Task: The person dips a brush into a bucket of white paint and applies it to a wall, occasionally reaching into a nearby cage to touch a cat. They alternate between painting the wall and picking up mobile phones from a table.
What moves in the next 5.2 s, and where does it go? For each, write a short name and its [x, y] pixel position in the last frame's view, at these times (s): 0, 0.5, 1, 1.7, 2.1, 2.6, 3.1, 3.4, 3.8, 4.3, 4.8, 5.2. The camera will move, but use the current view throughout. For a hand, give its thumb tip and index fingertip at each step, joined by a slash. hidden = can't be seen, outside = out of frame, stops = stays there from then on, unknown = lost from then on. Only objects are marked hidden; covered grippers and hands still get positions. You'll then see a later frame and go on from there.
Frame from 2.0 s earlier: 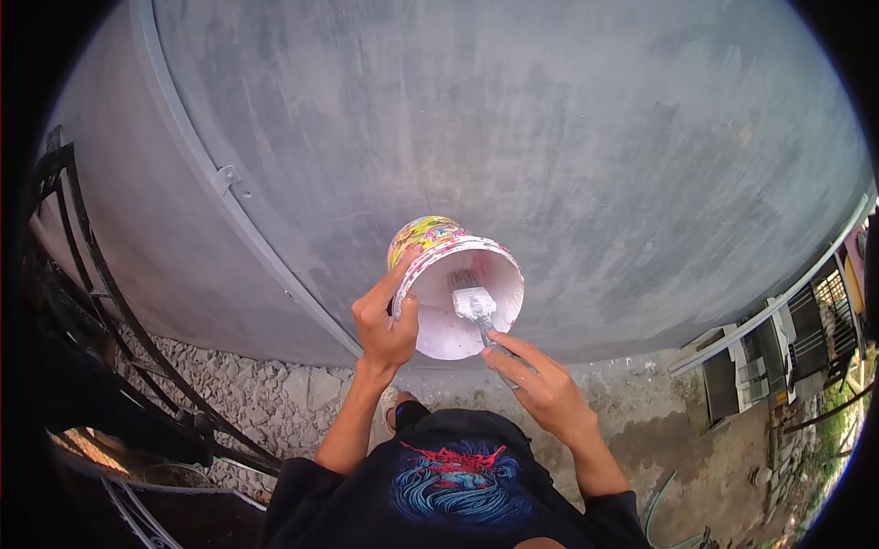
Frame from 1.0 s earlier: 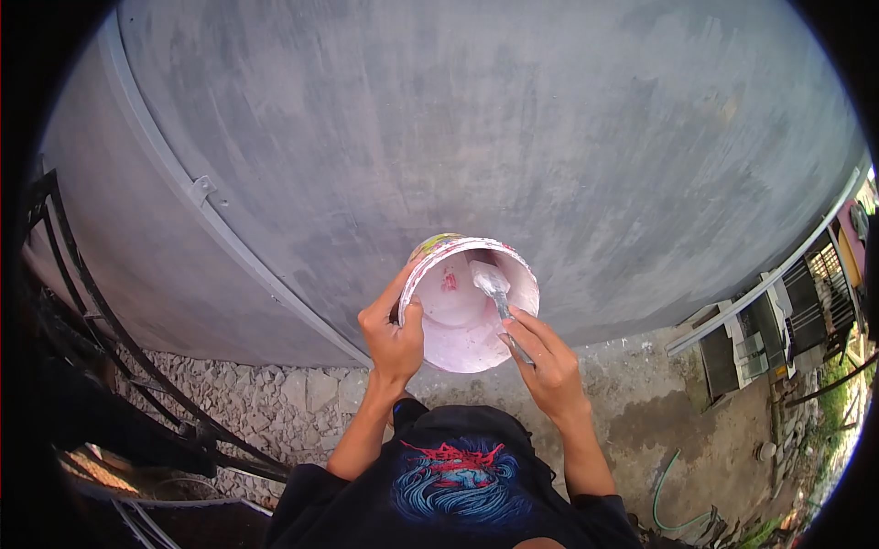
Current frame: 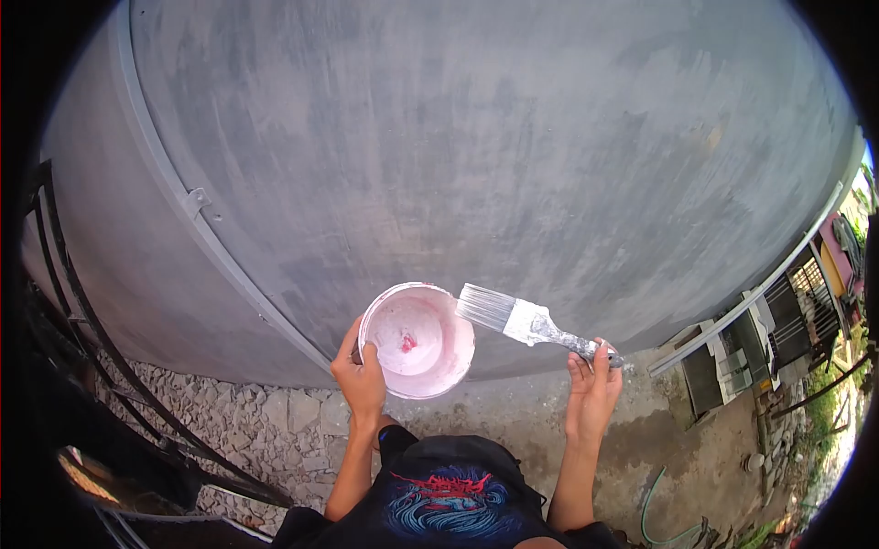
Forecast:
small plastic paint bucket: [416, 340] [404, 376] [393, 378] [395, 383] [396, 384] [389, 388] [383, 388] [384, 385] [396, 379] [474, 356] [539, 385] [598, 394]
gray-handled paintbrush: [541, 327] [594, 138] [540, 251] [561, 100] [503, 232] [481, 204] [511, 53] [475, 211] [500, 279] [506, 374] [557, 380] [586, 414]
left hand: [366, 345]/[364, 318] [357, 381]/[354, 355] [348, 385]/[343, 361] [349, 389]/[344, 364] [350, 389]/[347, 364] [344, 396]/[337, 371] [338, 395]/[333, 372] [340, 392]/[335, 369] [351, 384]/[348, 360] [429, 348]/[431, 320] [504, 366]/[504, 332] [563, 379]/[566, 352]
right hand: [605, 350]/[596, 340] [627, 198]/[635, 191] [553, 282]/[563, 277] [570, 151]/[594, 140] [501, 274]/[516, 265] [487, 229]/[502, 216] [513, 118]/[543, 104] [470, 262]/[484, 250] [520, 324]/[537, 316] [513, 413]/[525, 399] [546, 419]/[558, 404] [582, 443]/[595, 430]

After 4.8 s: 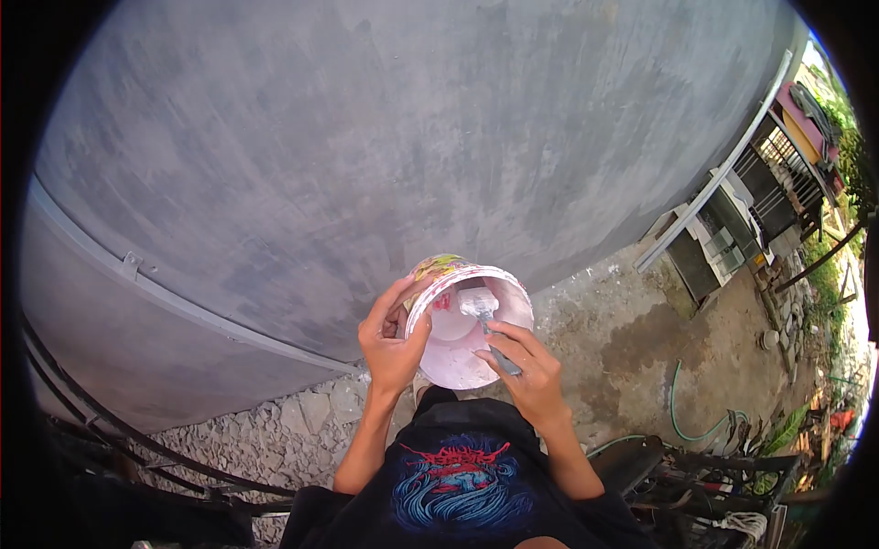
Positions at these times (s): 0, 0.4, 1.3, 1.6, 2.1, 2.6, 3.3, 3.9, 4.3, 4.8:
small plastic paint bucket: [466, 321] [539, 315] [704, 250] [725, 243] [745, 236] [754, 223] [739, 182] [725, 173] [730, 174] [732, 171]
gray-handled paintbrush: [482, 312] [532, 341] [712, 257] [723, 246] [753, 228] [758, 225] [749, 190] [768, 119] [747, 127] [754, 118]
left hand: [421, 312]/[407, 276] [492, 309]/[483, 278] [681, 231]/[680, 212] [708, 229]/[710, 214] [734, 226]/[730, 214] [745, 215]/[744, 205] [730, 175]/[727, 167] [719, 167]/[713, 161] [727, 171]/[723, 167] [731, 169]/[726, 164]
right hand: [484, 357]/[490, 339] [537, 374]/[546, 357] [714, 279]/[723, 268] [721, 265]/[728, 255] [755, 243]/[756, 235] [761, 235]/[761, 229] [756, 195]/[753, 195] [775, 131]/[773, 128] [752, 137]/[751, 135] [758, 126]/[758, 125]

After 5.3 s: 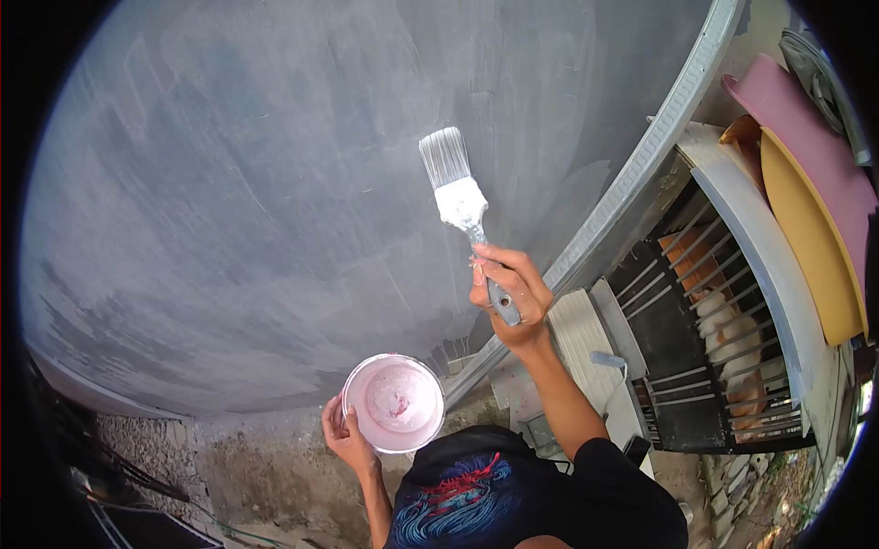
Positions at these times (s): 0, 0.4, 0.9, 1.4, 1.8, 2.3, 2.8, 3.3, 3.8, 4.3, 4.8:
small plastic paint bucket: [393, 402] [394, 401] [392, 405] [391, 401] [400, 402] [399, 403] [403, 401] [398, 410] [398, 411] [396, 395] [404, 379]
gray-handled paintbrush: [468, 218] [487, 296] [530, 218] [498, 285] [531, 249] [543, 203] [525, 300] [575, 144] [516, 268] [506, 377] [425, 406]
left hand: [350, 409]/[335, 397] [351, 407]/[336, 395] [349, 412]/[334, 400] [348, 408]/[333, 396] [356, 407]/[341, 394] [354, 408]/[339, 396] [357, 408]/[343, 395] [353, 416]/[339, 405] [354, 416]/[340, 404] [348, 396]/[333, 382] [366, 397]/[353, 378]
right hand: [476, 272]/[482, 263] [489, 332]/[496, 325] [554, 270]/[558, 263] [502, 316]/[507, 310] [538, 275]/[543, 270] [551, 246]/[559, 243] [527, 317]/[534, 312] [596, 192]/[600, 185] [519, 297]/[524, 293] [560, 394]/[554, 395] [439, 432]/[440, 420]

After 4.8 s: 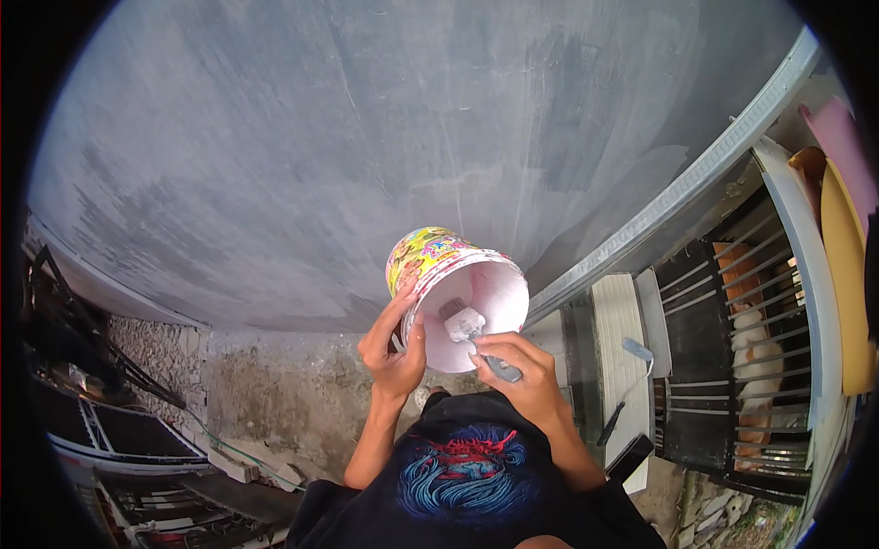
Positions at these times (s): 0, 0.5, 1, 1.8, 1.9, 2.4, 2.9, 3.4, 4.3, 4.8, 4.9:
small plastic paint bucket: [459, 301] [448, 313] [470, 318] [474, 328] [476, 328] [474, 332] [463, 331] [466, 330] [470, 329] [468, 331] [460, 332]
gray-handled paintbrush: [472, 334] [545, 315] [620, 240] [608, 222] [619, 233] [701, 26] [604, 205] [638, 189] [617, 218] [633, 198] [655, 177]
left hand: [414, 312]/[407, 288] [398, 307]/[391, 286] [423, 307]/[420, 287] [431, 316]/[425, 297] [433, 315]/[427, 296] [430, 322]/[426, 302] [420, 322]/[415, 304] unknown
right hand: [479, 365]/[484, 351] [609, 321]/[590, 323] [698, 273]/[676, 267] [616, 256]/[620, 250] [632, 257]/[633, 252] [751, 46]/[739, 36] [606, 244]/[609, 241] [651, 208]/[648, 208] [615, 244]/[619, 243] [635, 212]/[636, 212] [660, 200]/[661, 199]

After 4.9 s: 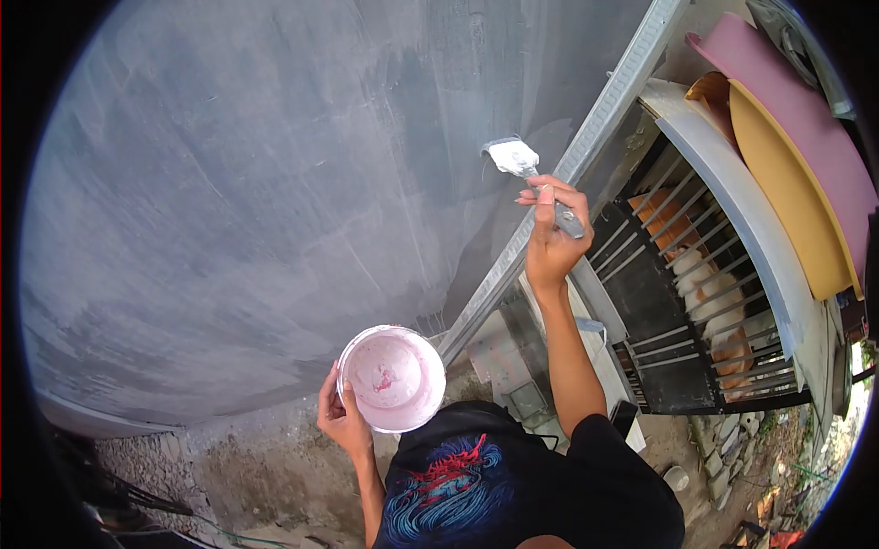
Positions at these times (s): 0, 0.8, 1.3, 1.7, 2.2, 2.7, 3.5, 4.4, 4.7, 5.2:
small plastic paint bucket: [390, 379] [392, 377] [377, 382] [377, 385] [385, 383] [416, 382] [331, 394] [284, 388] [285, 384] [296, 380]
gray-handled paintbrush: [527, 170] [466, 264] [446, 280] [461, 253] [457, 295] [511, 370] [332, 424] [265, 394] [281, 384] [284, 399]
left hand: [346, 384]/[334, 368] [347, 384]/[337, 367] [336, 389]/[325, 374] [334, 390]/[323, 375] [339, 388]/[329, 372] [372, 373]/[364, 355] [289, 385]/[284, 368] [255, 392]/[248, 376] [253, 383]/[247, 368] [261, 376]/[256, 360]
right hand: [540, 193]/[541, 191] [468, 279]/[473, 277] [448, 306]/[454, 300] [471, 273]/[470, 271] [460, 311]/[463, 309] [536, 374]/[528, 378] [341, 454]/[337, 442] [280, 426]/[266, 410] [297, 423]/[287, 405] [298, 426]/[289, 410]

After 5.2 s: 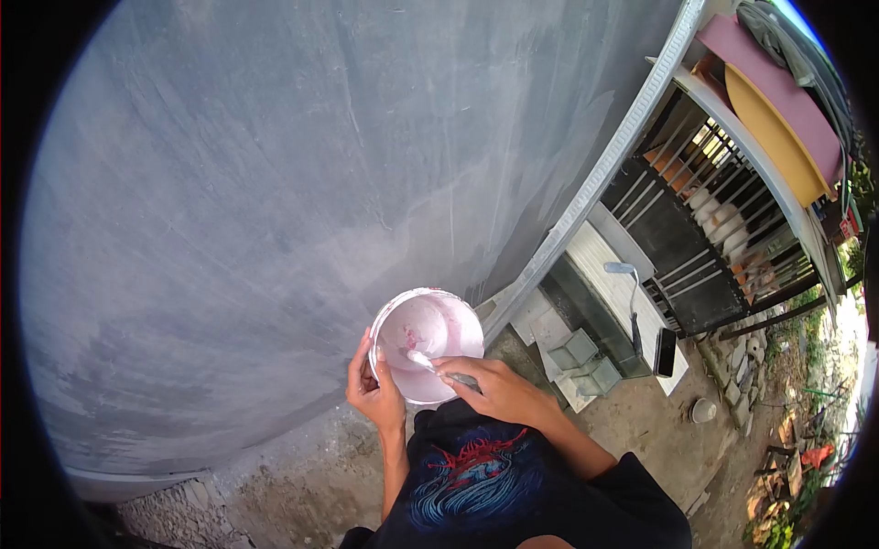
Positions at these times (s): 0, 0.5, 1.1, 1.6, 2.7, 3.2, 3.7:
small plastic paint bucket: [426, 346] [403, 354] [408, 358] [418, 357] [423, 359] [480, 353] [538, 345]
gray-handled paintbrush: [430, 365] [544, 217] [519, 265] [550, 178] [517, 275] [542, 369] [557, 337]
left hand: [377, 354]/[367, 337] [358, 364]/[346, 349] [360, 367]/[348, 352] [371, 364]/[359, 349] [377, 361]/[366, 346] [438, 345]/[428, 330] [502, 333]/[496, 320]
right hand: [453, 391]/[442, 374] [579, 260]/[586, 250] [539, 279]/[532, 274] [590, 224]/[579, 213] [545, 286]/[535, 281] [571, 369]/[558, 363] [568, 348]/[563, 336]

